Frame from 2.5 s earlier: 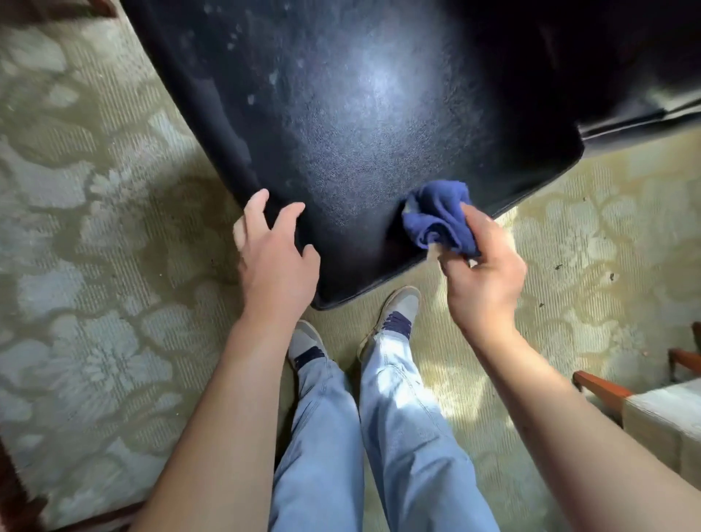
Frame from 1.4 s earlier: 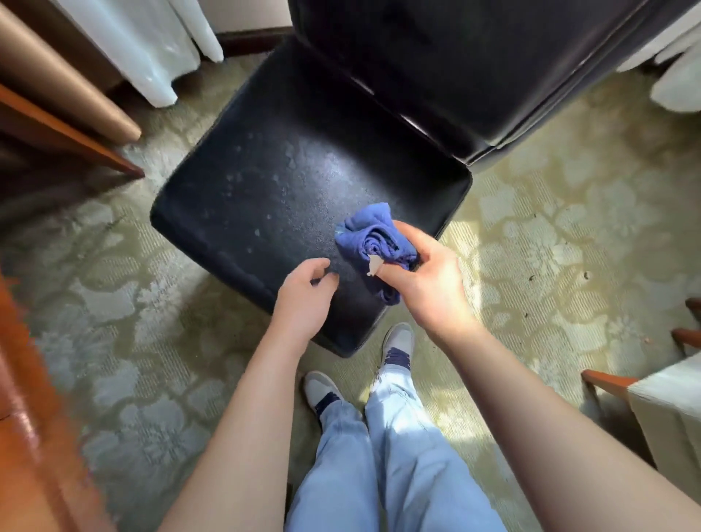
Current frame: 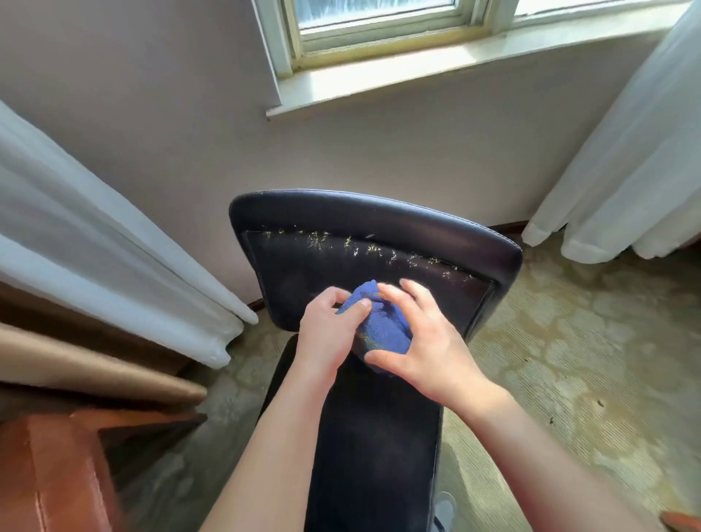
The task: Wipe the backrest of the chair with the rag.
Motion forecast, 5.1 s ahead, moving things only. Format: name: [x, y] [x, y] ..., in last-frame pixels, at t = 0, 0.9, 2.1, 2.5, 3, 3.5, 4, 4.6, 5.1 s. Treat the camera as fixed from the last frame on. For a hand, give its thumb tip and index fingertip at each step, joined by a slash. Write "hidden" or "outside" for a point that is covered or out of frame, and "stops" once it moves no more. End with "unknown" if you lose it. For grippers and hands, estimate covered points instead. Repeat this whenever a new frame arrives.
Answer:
blue rag: [379, 320] [413, 288] [478, 278] [451, 267] [392, 256] [409, 264] [388, 256] [319, 261] [337, 258]
black leather chair: [367, 378] [367, 378] [357, 343] [354, 342] [346, 344] [347, 344] [339, 344] [327, 343] [321, 342]
left hand: [368, 303]/[365, 310] [398, 265]/[405, 270] [342, 229]/[343, 190] [333, 227]/[335, 190] [320, 226]/[321, 189] [296, 232]/[286, 193] [259, 240]/[247, 203] [254, 241]/[242, 205] [207, 248]/[187, 222]
right hand: [366, 357]/[378, 284] [400, 310]/[427, 280] [460, 282]/[504, 285] [428, 270]/[481, 261] [373, 266]/[405, 243] [401, 278]/[436, 256] [371, 265]/[407, 239] [315, 280]/[332, 240] [324, 272]/[354, 237]

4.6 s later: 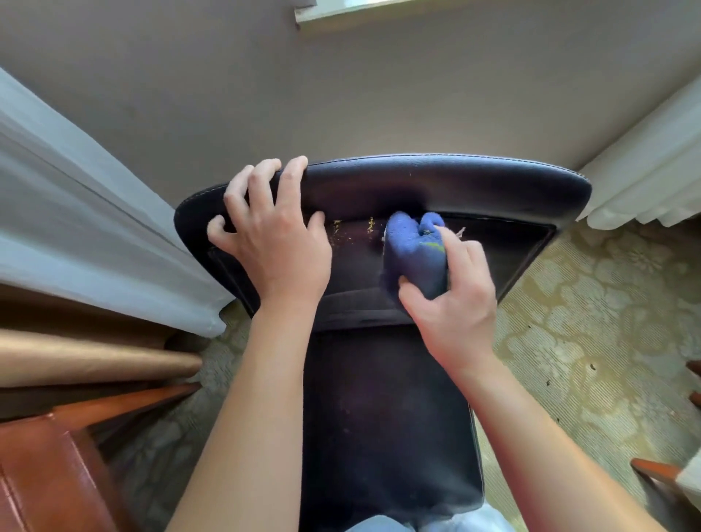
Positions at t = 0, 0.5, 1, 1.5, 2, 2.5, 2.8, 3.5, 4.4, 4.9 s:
blue rag: [415, 253] [437, 247] [350, 241] [357, 257] [343, 244] [259, 252] [239, 266] [231, 289] [449, 306] [499, 294]
black leather chair: [367, 329] [359, 330] [334, 329] [343, 332] [336, 330] [311, 341] [309, 345] [377, 317] [401, 346] [401, 346]
left hand: [314, 217]/[299, 163] [244, 225]/[211, 184] [223, 231]/[214, 181] [220, 255]/[176, 215] [198, 256]/[182, 221] [200, 260]/[185, 220] [196, 264]/[189, 224] [195, 266]/[191, 223] [434, 315]/[455, 290] [488, 298]/[481, 280]
right hand: [409, 279]/[435, 224] [417, 266]/[465, 221] [333, 274]/[355, 220] [358, 284]/[381, 224] [323, 271]/[353, 222] [258, 289]/[261, 232] [248, 300]/[240, 242] [250, 316]/[234, 261] [474, 275]/[476, 257] [534, 254]/[532, 246]

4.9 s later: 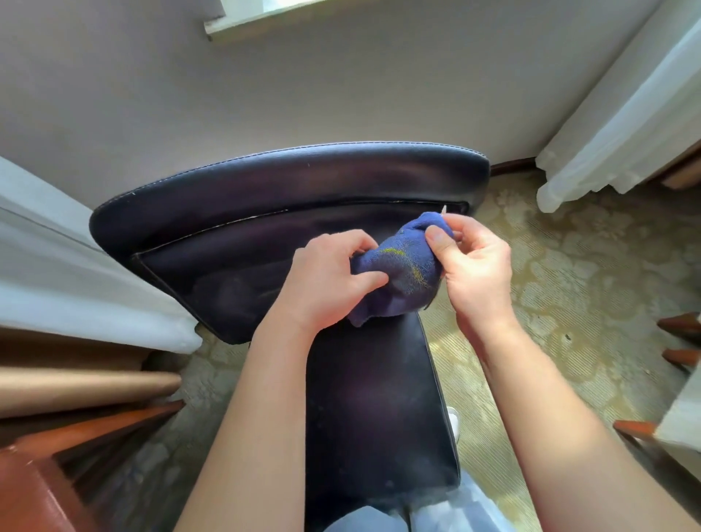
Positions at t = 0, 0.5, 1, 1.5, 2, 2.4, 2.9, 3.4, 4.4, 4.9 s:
blue rag: [401, 271] [421, 245] [402, 248] [370, 242] [395, 249] [391, 248] [334, 253] [356, 254] [301, 263] [270, 257]
black leather chair: [353, 331] [353, 312] [347, 307] [340, 307] [340, 308] [338, 304] [330, 315] [316, 314] [283, 321] [269, 315]
left hand: [387, 275]/[384, 259] [335, 196]/[308, 147] [330, 187]/[305, 146] [322, 188]/[299, 147] [326, 187]/[303, 146] [328, 186]/[303, 145] [311, 194]/[288, 150] [244, 201]/[205, 168] [183, 228]/[140, 191] [188, 222]/[151, 190]
right hand: [429, 229]/[427, 222] [445, 202]/[448, 195] [426, 205]/[422, 203] [382, 201]/[381, 201] [420, 207]/[419, 198] [409, 202]/[407, 200] [348, 207]/[344, 198] [368, 204]/[366, 198] [309, 214]/[306, 204] [278, 221]/[276, 224]

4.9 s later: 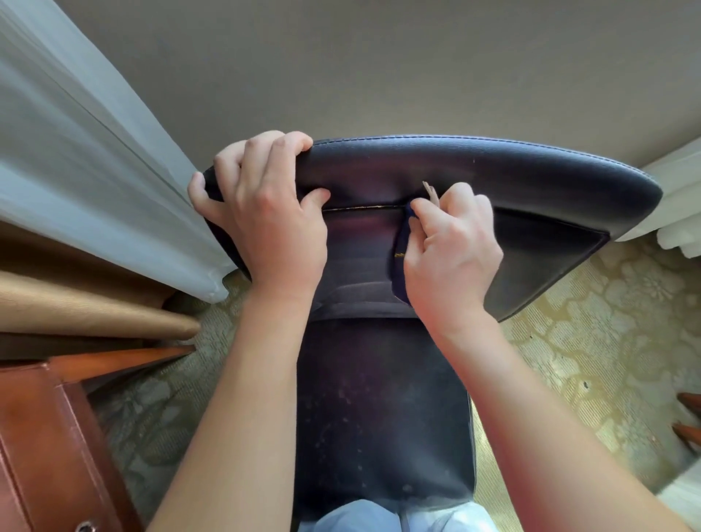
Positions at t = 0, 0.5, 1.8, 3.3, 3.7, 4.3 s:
blue rag: [402, 258] [412, 274] [359, 263] [259, 285] [315, 283] [318, 303]
black leather chair: [375, 318] [372, 331] [337, 323] [356, 299] [355, 353] [355, 353]
left hand: [329, 196]/[307, 149] [299, 207]/[269, 154] [270, 193]/[265, 142] [201, 220]/[219, 171] [315, 322]/[317, 266] [317, 311]/[314, 286]
right hand: [426, 220]/[421, 223] [441, 223]/[436, 208] [381, 219]/[375, 221] [267, 235]/[263, 243] [323, 241]/[308, 222] [309, 352]/[313, 257]

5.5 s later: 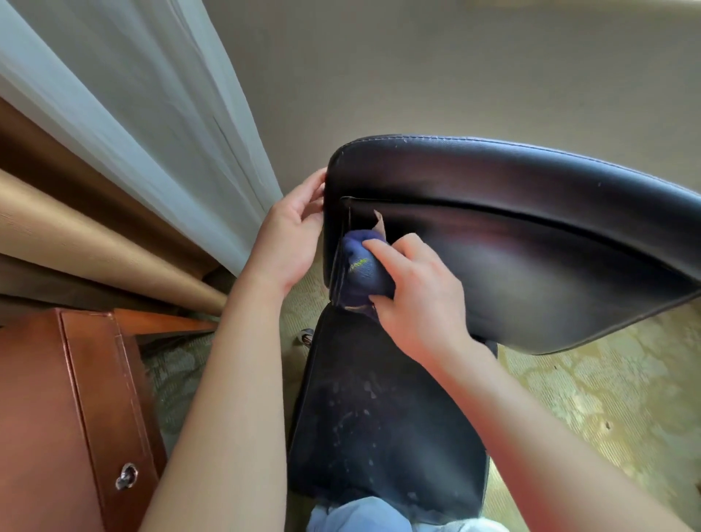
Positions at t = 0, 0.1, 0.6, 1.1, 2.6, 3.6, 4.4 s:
blue rag: [363, 270] [381, 262] [520, 330] [593, 361] [535, 343] [398, 304] [364, 293]
black leather chair: [471, 313] [495, 316] [468, 351] [466, 336] [455, 328] [454, 320] [423, 317]
left hand: [316, 217]/[336, 169] [324, 222]/[342, 176] [365, 267]/[341, 225] [370, 285]/[345, 242] [356, 294]/[333, 254] [342, 300]/[338, 255] [329, 303]/[335, 253]
right hand: [371, 297]/[367, 252] [399, 286]/[394, 232] [517, 343]/[549, 315] [580, 360]/[627, 381] [522, 359]/[564, 356] [393, 323]/[418, 299] [357, 314]/[369, 280]

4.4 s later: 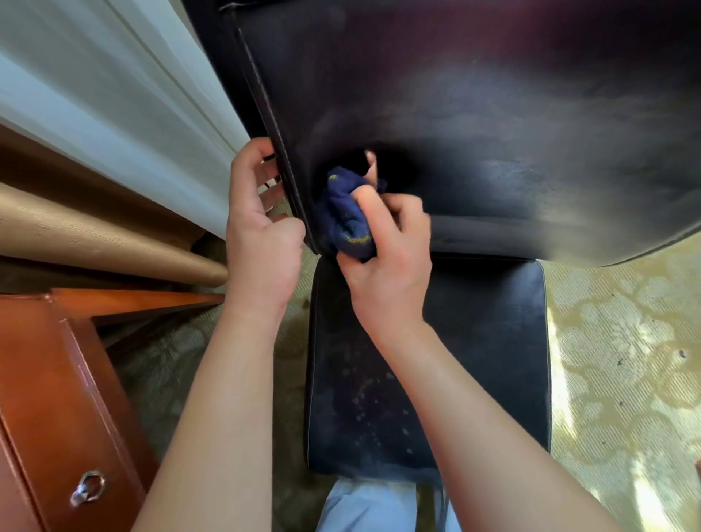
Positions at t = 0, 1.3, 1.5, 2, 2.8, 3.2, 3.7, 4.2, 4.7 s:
blue rag: [348, 213] [516, 281] [601, 293] [458, 233] [543, 237] [438, 256] [529, 269] [398, 273] [482, 288]
black leather chair: [444, 230] [448, 235] [457, 238] [415, 239] [444, 248] [396, 241] [435, 249] [435, 245] [419, 253]
left hand: [294, 233]/[283, 145] [339, 248]/[299, 199] [342, 255]/[300, 203] [331, 260]/[300, 208] [330, 262]/[308, 212] [323, 265]/[304, 218] [331, 269]/[310, 238] [321, 276]/[306, 243] [342, 293]/[336, 273]
right hand: [345, 248]/[353, 191] [508, 299]/[556, 275] [580, 304]/[642, 304] [438, 253]/[477, 221] [518, 252]/[573, 226] [434, 278]/[462, 245] [507, 271]/[553, 264] [399, 290]/[418, 259] [479, 287]/[505, 270]

